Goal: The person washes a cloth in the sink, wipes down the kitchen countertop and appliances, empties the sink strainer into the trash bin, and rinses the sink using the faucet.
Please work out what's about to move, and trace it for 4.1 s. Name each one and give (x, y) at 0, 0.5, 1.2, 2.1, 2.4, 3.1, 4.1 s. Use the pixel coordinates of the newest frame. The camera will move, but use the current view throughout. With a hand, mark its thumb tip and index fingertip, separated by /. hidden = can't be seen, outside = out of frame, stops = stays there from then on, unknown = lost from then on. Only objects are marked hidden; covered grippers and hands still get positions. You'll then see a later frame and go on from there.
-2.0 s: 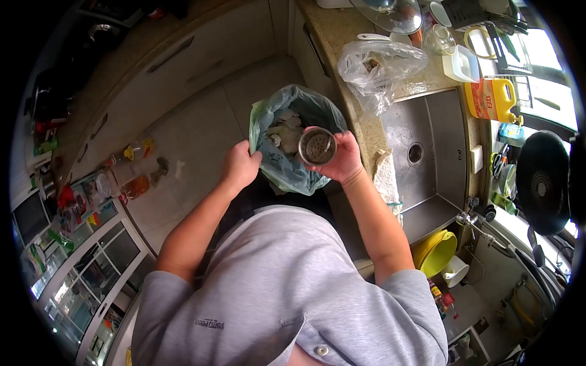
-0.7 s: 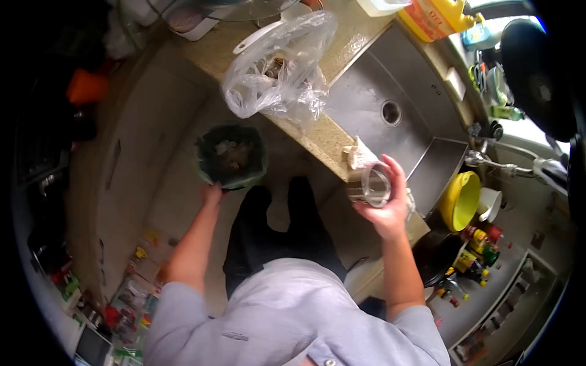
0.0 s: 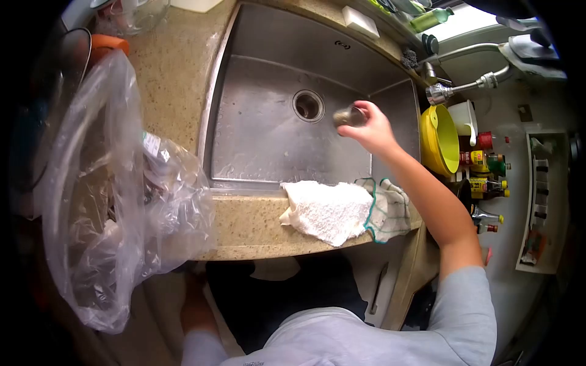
metal sink strainer: (349, 117) (311, 103) stops
chrome faucet spray head: (438, 93) (438, 93) (438, 93) (437, 91) (449, 108) (440, 96) (427, 75)
left hand: (184, 261)/(194, 268) (201, 315)/(210, 320) (219, 328)/(219, 327) (196, 317)/(200, 317) (192, 321)/(194, 321) (193, 323)/(195, 321) (200, 326)/(202, 326)
right hand: (341, 130)/(354, 106) (381, 134)/(383, 114) (394, 105)/(391, 102) (436, 94)/(436, 96) (451, 116)/(453, 118) (444, 91)/(440, 102) (429, 67)/(426, 70)

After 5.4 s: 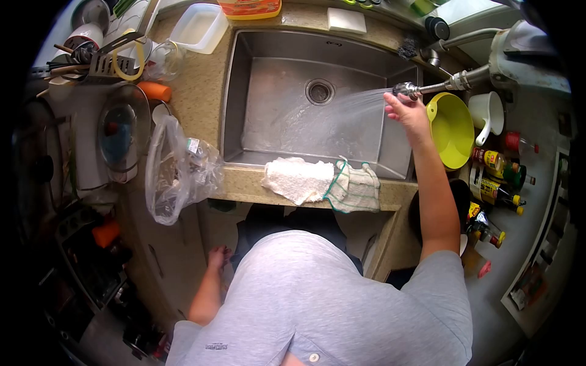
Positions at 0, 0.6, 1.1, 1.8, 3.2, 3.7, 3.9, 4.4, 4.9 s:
left hand: (224, 245)/(226, 246) (224, 260)/(227, 262) (227, 255)/(231, 256) (237, 203)/(237, 213) (301, 122)/(296, 135) (293, 129)/(286, 134) (300, 117)/(301, 135) (297, 161)/(295, 152) (303, 188)/(280, 158)
right hand: (388, 94)/(391, 96) (258, 148)/(256, 145) (362, 84)/(359, 84) (395, 100)/(400, 87) (425, 66)/(425, 71) (436, 83)/(434, 88) (434, 112)/(430, 121) (340, 149)/(344, 146) (337, 177)/(347, 165)

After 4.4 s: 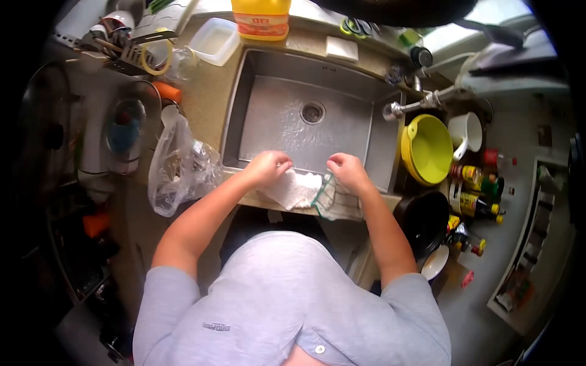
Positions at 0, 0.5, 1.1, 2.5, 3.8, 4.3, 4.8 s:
white cloth: (293, 188) (281, 181) (290, 187) (301, 209) hidden hidden hidden
striped cloth with green trim: (337, 199) (334, 196) (355, 195) (357, 213) hidden hidden hidden
black pot: (423, 222) (423, 222) (423, 222) (422, 238) hidden outside outside
left hand: (291, 167)/(289, 161) (294, 193)/(275, 165) (333, 207)/(341, 184) (359, 200)/(356, 197) unknown
right hand: (329, 161)/(332, 158) (325, 186)/(334, 176) (339, 204)/(356, 182) (402, 257)/(401, 251) unknown

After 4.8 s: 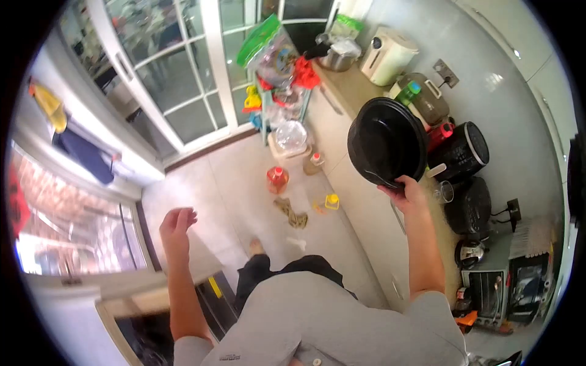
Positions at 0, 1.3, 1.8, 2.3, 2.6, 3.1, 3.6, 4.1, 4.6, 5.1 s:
black pot: (387, 144) (355, 82) (349, 77) (339, 61) (336, 58) (330, 59) stops
steel pressure cooker with black handle: (339, 54) (336, 41) (334, 27) (336, 22) (340, 27) (343, 34) stops
white paper sheet: (346, 47) (346, 47) (342, 33) (343, 27) (348, 33) (350, 45) (354, 60) (349, 74) (369, 66) (337, 27)
small clear plastic wrapper: hidden (349, 36) (348, 24) (350, 19) (355, 23) (357, 36) (359, 49) (355, 73) (368, 69) (349, 31)
small translucent red cup: (378, 113) (378, 113) (378, 113) (378, 113) (378, 113) (380, 109) (402, 128) stops
left hand: (184, 210)/(191, 210) (318, 49)/(317, 50) (312, 35)/(313, 36) (312, 31)/(312, 32) (317, 35)/(318, 36) (321, 44)/(321, 44) (323, 46)/(323, 46) (323, 45)/(321, 45) stops
right hand: (397, 177)/(391, 172) (354, 88)/(354, 93) (346, 82)/(346, 86) (334, 63)/(333, 64) (338, 58)/(336, 61) (365, 90)/(381, 91) (374, 88)/(392, 93) (341, 69)/(356, 72) (361, 61)/(364, 60) (334, 26)/(339, 22)

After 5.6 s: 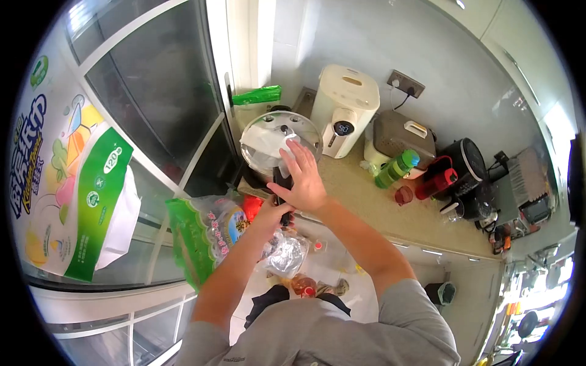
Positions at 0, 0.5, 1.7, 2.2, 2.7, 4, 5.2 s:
steel pressure cooker with black handle: (281, 145) (280, 146) (292, 155) stops
small clear plastic wrapper: (300, 146) (301, 155) (408, 296) (462, 328) (478, 318) hidden hidden
dark rice cooker lid: (479, 202) (479, 202) (479, 202) (479, 202) (479, 202) (479, 202) (492, 172)
left hand: (295, 205)/(293, 199) (285, 206)/(282, 204) (405, 288)/(405, 283) (458, 324)/(459, 324) (477, 318)/(475, 320) (502, 235)/(505, 229) (505, 182)/(504, 174)
right hand: (274, 183)/(283, 150) (278, 180)/(284, 150) (413, 304)/(410, 302) (459, 338)/(469, 331) (477, 322)/(480, 318) (459, 297)/(461, 297) (483, 291)/(484, 290)

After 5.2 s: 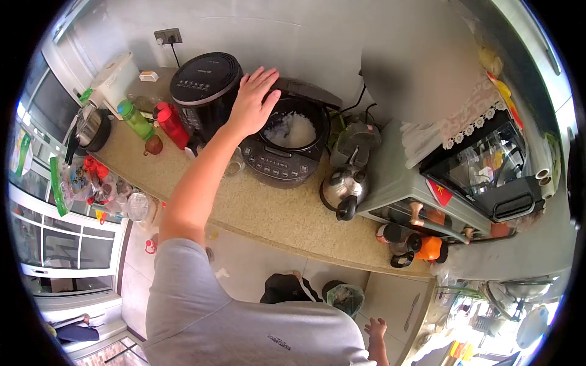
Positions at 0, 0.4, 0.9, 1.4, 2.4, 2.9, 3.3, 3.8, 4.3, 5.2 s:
dark rice cooker lid: (300, 90) (293, 124) (295, 133) (295, 133) hidden hidden hidden hidden hidden hidden
left hand: (278, 92)/(276, 76) (270, 154)/(268, 136) (319, 195)/(319, 184) outside outside outside outside outside outside outside
right hand: (370, 320)/(378, 318) (366, 321)/(372, 320) (384, 329)/(381, 328) outside outside outside outside outside outside unknown

